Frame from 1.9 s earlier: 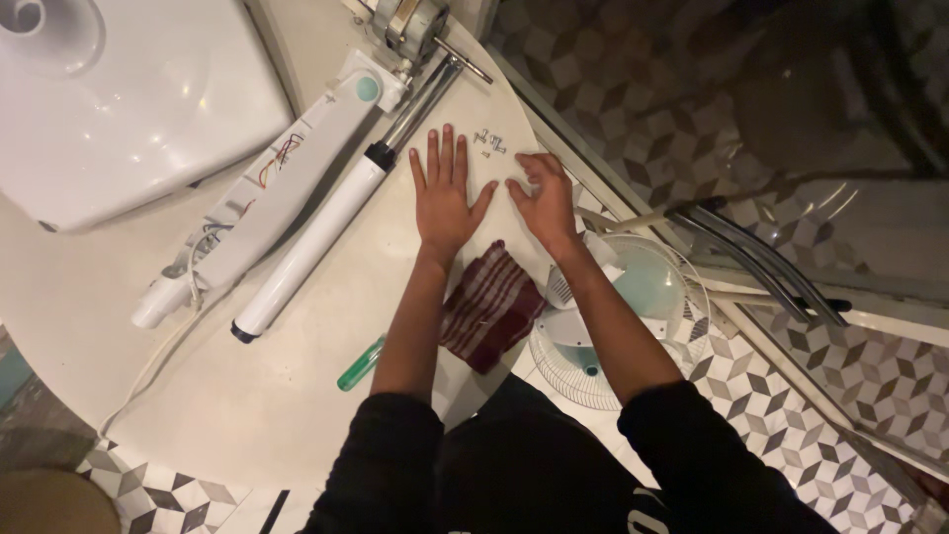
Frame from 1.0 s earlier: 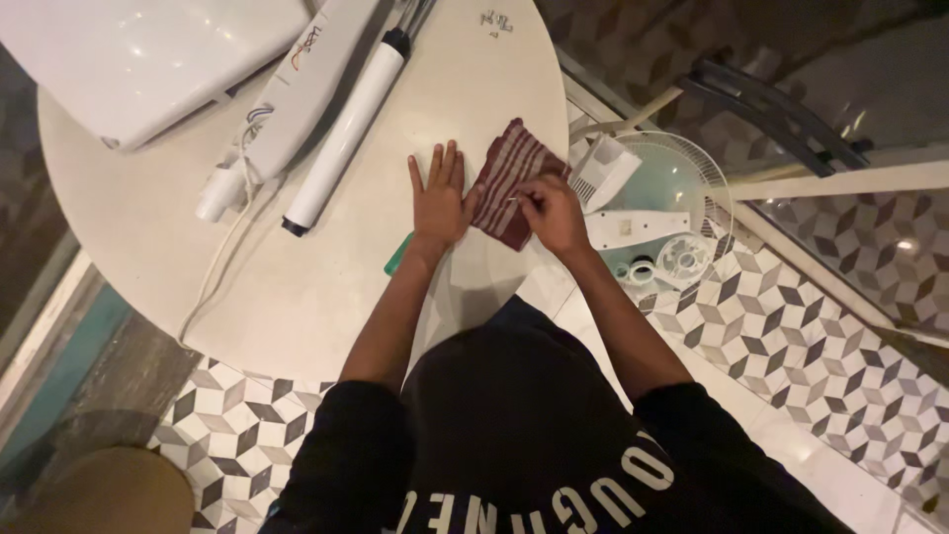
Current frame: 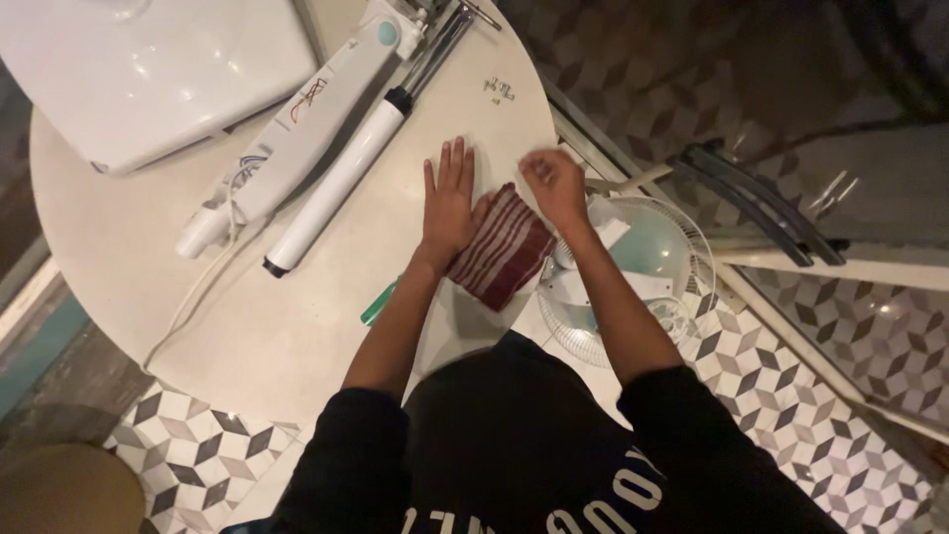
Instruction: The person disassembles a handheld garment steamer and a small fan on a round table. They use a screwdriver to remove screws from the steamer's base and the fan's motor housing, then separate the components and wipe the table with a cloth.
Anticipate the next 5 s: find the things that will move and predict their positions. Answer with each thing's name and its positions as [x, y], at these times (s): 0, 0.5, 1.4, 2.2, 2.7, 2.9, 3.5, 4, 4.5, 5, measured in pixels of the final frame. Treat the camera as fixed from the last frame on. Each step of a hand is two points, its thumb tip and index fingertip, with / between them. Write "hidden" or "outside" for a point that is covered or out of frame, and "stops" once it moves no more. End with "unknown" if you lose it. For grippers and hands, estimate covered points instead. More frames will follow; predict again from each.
maroon striped cloth: [503, 248] [503, 248] [493, 266] [472, 279] [432, 321] [455, 304] [510, 224] [511, 221] [511, 218] [498, 261]
green-handled screwdriver: [383, 300] [383, 300] [383, 300] [374, 315] [403, 268] [430, 245] [497, 153] [502, 137] [506, 136] [505, 122]
left hand: [490, 197]/[466, 148] [501, 181]/[471, 135] [446, 219]/[442, 193] [363, 349]/[349, 330] [394, 296]/[387, 281] [420, 272]/[412, 258] [490, 191]/[480, 179] [495, 174]/[481, 162] [496, 180]/[475, 161] [434, 289]/[422, 258]
right hand: [523, 167]/[526, 162] [517, 96]/[520, 91] [522, 234]/[523, 215] [440, 297]/[463, 253] [406, 345]/[416, 308] [427, 325]/[439, 288] [483, 242]/[499, 197] [484, 242]/[501, 199] [485, 239]/[502, 197] [472, 275]/[490, 234]

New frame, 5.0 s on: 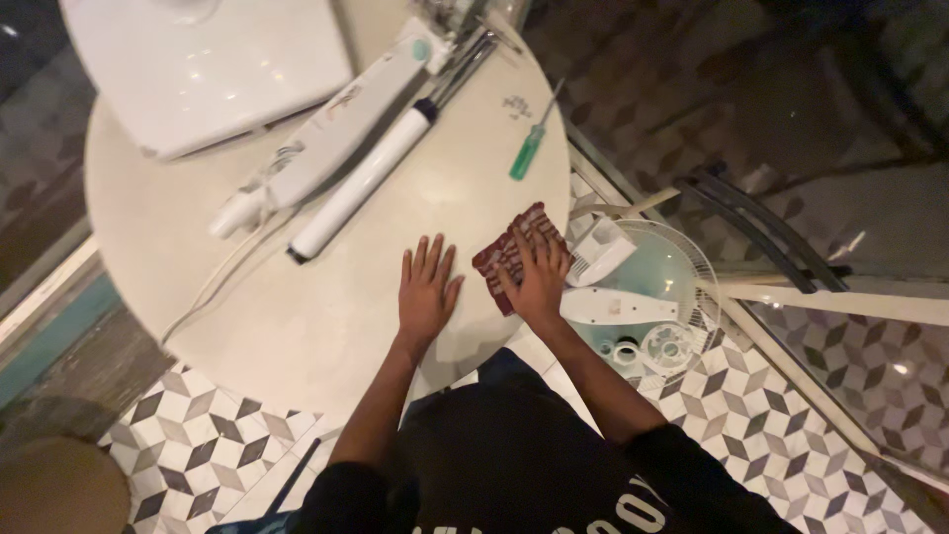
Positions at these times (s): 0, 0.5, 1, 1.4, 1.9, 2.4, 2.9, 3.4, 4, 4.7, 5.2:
maroon striped cloth: [522, 257] [406, 317] [441, 309] [412, 339] [428, 330] [374, 304] [312, 291] [312, 298] [329, 284] [253, 337] [226, 377]
left hand: [460, 278]/[452, 246] [373, 352]/[358, 318] [349, 380]/[330, 350] [361, 381]/[339, 353] [378, 379]/[357, 352] [317, 344]/[310, 316] [258, 308]/[257, 291] [263, 306]/[257, 287] [247, 331]/[260, 305] [169, 373]/[184, 356] [159, 411]/[175, 388]
right hand: [497, 267]/[517, 228] [382, 337]/[383, 296] [416, 315]/[434, 279] [397, 360]/[393, 315] [418, 346]/[410, 309] [357, 316]/[360, 277] [294, 305]/[305, 266] [293, 309]/[306, 268] [313, 287]/[342, 266] [241, 341]/[265, 321] [218, 386]/[239, 359]

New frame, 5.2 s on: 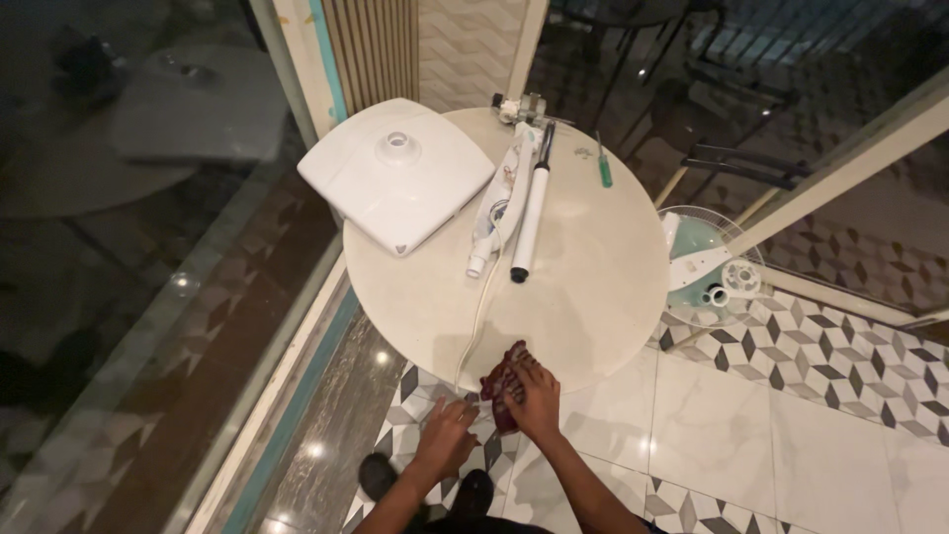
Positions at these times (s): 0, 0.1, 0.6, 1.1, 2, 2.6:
maroon striped cloth: [509, 384] [506, 391] [482, 343] [390, 304] [391, 202] [434, 165]
left hand: [474, 439]/[478, 412] [469, 437]/[474, 409] [363, 386]/[360, 364] [322, 337]/[322, 313] [361, 166]/[355, 143] [381, 156]/[375, 130]
right hand: [505, 396]/[512, 363] [503, 401]/[512, 369] [487, 337]/[498, 326] [389, 303]/[407, 283] [369, 216]/[385, 185] [422, 161]/[446, 147]

